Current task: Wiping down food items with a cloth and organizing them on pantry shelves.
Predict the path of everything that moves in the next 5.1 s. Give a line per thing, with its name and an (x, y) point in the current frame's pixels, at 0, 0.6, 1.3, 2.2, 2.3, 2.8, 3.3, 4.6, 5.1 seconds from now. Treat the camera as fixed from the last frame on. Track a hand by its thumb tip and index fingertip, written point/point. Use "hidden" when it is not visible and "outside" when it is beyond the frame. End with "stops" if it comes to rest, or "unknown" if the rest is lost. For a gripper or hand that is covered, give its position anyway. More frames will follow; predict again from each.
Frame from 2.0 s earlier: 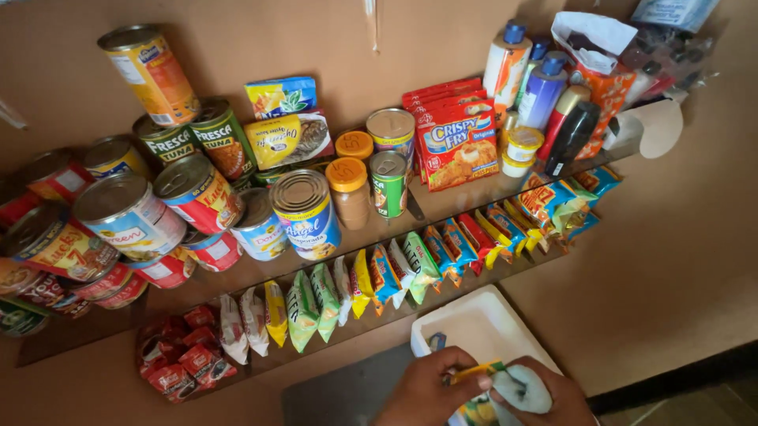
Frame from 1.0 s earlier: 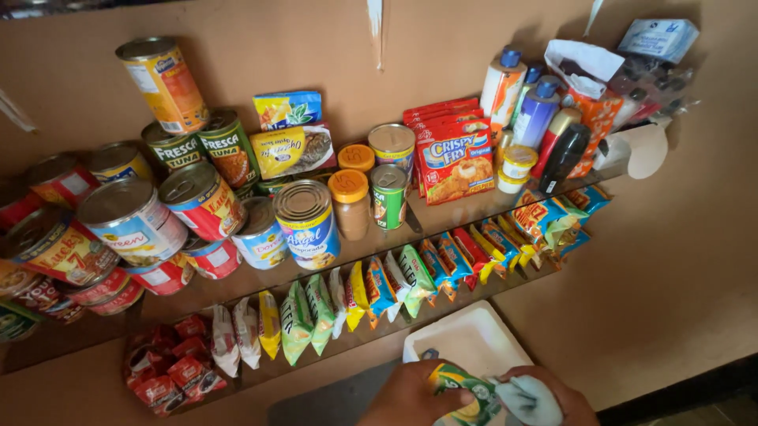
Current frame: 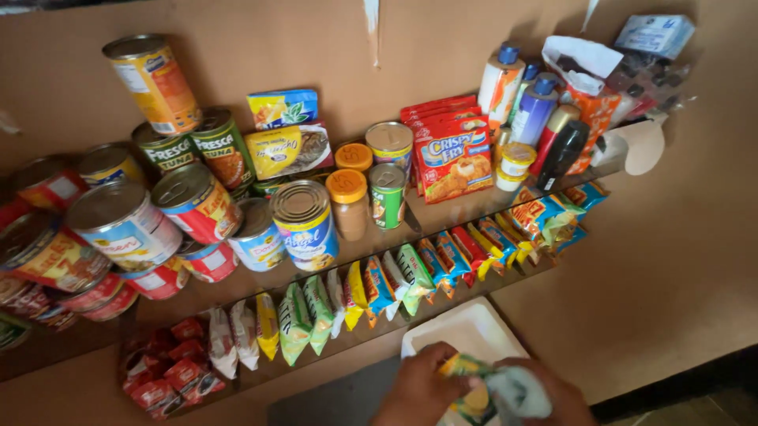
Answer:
light blue cloth: (519, 393) (486, 351) (470, 219) (336, 131) (337, 133) (356, 143) (342, 139) (422, 173) (499, 276)
green and yellow Tang packet: (469, 386) (453, 344) (413, 167) (289, 93) (291, 94) (277, 107) (273, 111) (265, 128) (265, 128)
left hand: (476, 382)/(463, 368) (457, 324)/(448, 316) (306, 182)/(303, 155) (260, 149)/(256, 135) (259, 147)/(255, 133) (257, 147)/(254, 138) (256, 152)/(254, 141) (260, 158)/(256, 128) (493, 295)/(455, 218)
right hand: outside/(502, 391) (468, 348)/(471, 308) (434, 198)/(442, 168) (301, 95)/(310, 64) (303, 100)/(309, 68) (304, 118)/(308, 98) (278, 106)/(282, 75) (354, 141)/(365, 101) (462, 245)/(485, 208)

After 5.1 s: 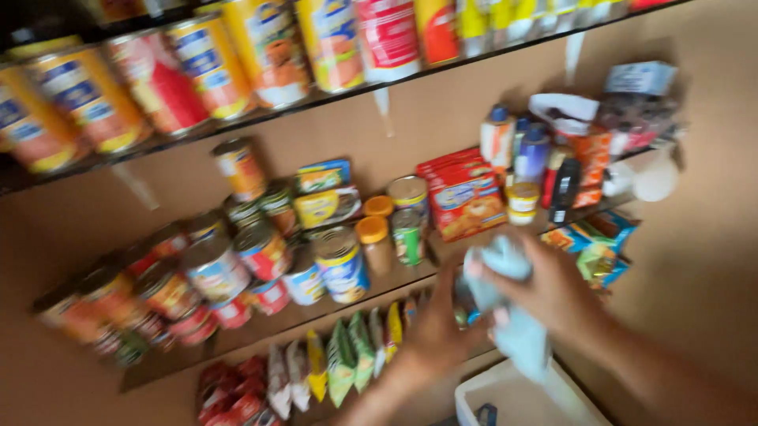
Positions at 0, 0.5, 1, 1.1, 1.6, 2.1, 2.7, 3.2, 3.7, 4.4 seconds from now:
light blue cloth: (512, 302) outside outside outside outside outside outside outside outside outside
blue and red Alaska sachet: hidden outside outside outside outside (506, 418) (541, 424) outside outside outside
left hand: (501, 313)/(467, 251) outside outside outside outside outside outside/(517, 422) outside outside outside
right hand: (477, 275)/(496, 245) outside outside outside outside outside outside outside outside outside

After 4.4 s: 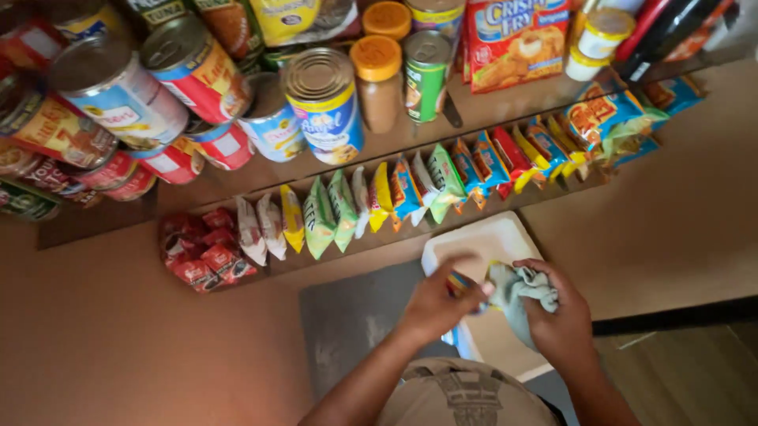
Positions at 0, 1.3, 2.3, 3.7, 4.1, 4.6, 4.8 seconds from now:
light blue cloth: (521, 296) (508, 316) (520, 317) (536, 331) (530, 321) (525, 319) (545, 321)
yellow Magic Sarap sachet: (490, 284) (477, 268) (493, 293) (490, 300) (492, 307) (481, 301) (501, 300)
blue and red Alaska sachet: (462, 288) (460, 312) (471, 332) (465, 330) stops
left hand: (485, 285)/(470, 261) (469, 284)/(463, 276) (487, 314)/(486, 295) (489, 299)/(485, 294) (496, 311)/(492, 302) (495, 309)/(488, 296) (493, 312)/(489, 303)
right hand: (525, 300)/(522, 267) (513, 307)/(511, 284) (520, 317)/(522, 291) (517, 310)/(523, 293) (526, 288)/(527, 297) (506, 302)/(513, 292) (532, 288)/(526, 279)

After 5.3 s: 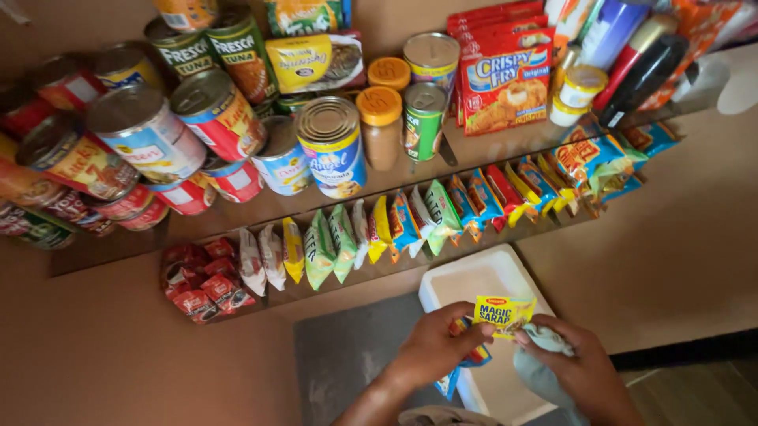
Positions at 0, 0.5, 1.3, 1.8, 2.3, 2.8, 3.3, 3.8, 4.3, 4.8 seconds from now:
light blue cloth: (542, 359) (542, 351) (532, 335) (539, 344) (568, 348) (537, 343) (524, 333) (518, 312) (539, 252) (540, 117)
yellow Magic Sarap sachet: (502, 316) (509, 309) (493, 312) (497, 323) (494, 312) (496, 323) (469, 302) (480, 281) (490, 229) (481, 99)
blue and red Alaska sachet: (465, 356) (469, 356) (476, 351) (477, 355) (473, 338) (471, 361) (439, 340) (432, 303) (443, 261) (401, 240)
left hand: (491, 328)/(489, 322) (496, 333)/(485, 328) (498, 324)/(493, 318) (505, 336)/(496, 328) (493, 320)/(479, 309) (491, 336)/(482, 319) (458, 308)/(454, 302) (458, 285)/(457, 278) (462, 238)/(459, 230) (402, 225)/(377, 185)
right hand: (524, 345)/(524, 331) (523, 330)/(522, 315) (516, 325)/(514, 306) (522, 342)/(520, 313) (553, 339)/(555, 324) (551, 353)/(531, 306) (520, 308)/(517, 303) (499, 286)/(502, 284) (516, 239)/(525, 227) (513, 91)/(528, 76)

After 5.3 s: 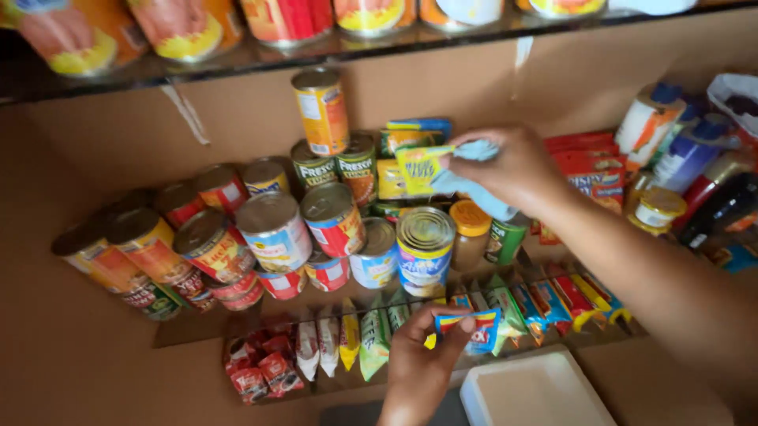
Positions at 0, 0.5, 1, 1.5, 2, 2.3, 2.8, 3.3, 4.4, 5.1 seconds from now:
light blue cloth: (474, 178) (463, 187) (454, 183) (477, 163) (542, 347) (625, 365) (612, 406) (601, 407) (606, 411) (587, 406)
yellow Magic Sarap sachet: (423, 169) (421, 190) (420, 194) (428, 198) stops
blue and red Alaska sachet: (468, 330) (447, 327) (459, 326) (456, 321) (509, 374) (546, 380) (566, 362) (554, 364) (543, 374) (544, 364)
left hand: (469, 324)/(468, 318) (439, 308)/(444, 306) (450, 311)/(454, 311) (444, 307)/(449, 308) (502, 338)/(501, 335) (550, 385)/(540, 347) (571, 374)/(563, 349) (567, 377)/(553, 351) (552, 362)/(547, 361) (552, 353)/(547, 351)
right hand: (447, 166)/(452, 151) (441, 187)/(444, 170) (444, 191)/(445, 178) (454, 176)/(461, 161) (520, 363)/(523, 318) (603, 363)/(605, 339) (593, 391)/(587, 377) (578, 403)/(582, 384) (575, 405)/(574, 383) (564, 403)/(567, 381)

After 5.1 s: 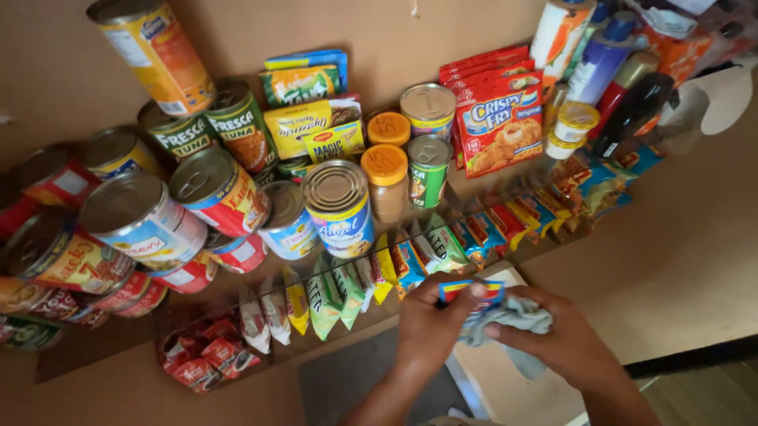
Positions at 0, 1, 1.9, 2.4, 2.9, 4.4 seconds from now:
light blue cloth: (514, 327) (516, 327) (538, 300) (488, 293) (512, 292) (524, 304)
blue and red Alaska sachet: (471, 299) (480, 292) (485, 309) (481, 327) (476, 296) (474, 278)
left hand: (477, 288)/(474, 286) (483, 296)/(479, 280) (491, 302)/(484, 294) (465, 307)/(475, 266) (469, 303)/(474, 260) (461, 297)/(459, 291)
right hand: (493, 329)/(496, 307) (499, 324)/(498, 300) (513, 295)/(517, 281) (467, 305)/(462, 262) (485, 291)/(477, 241) (480, 301)/(482, 276)

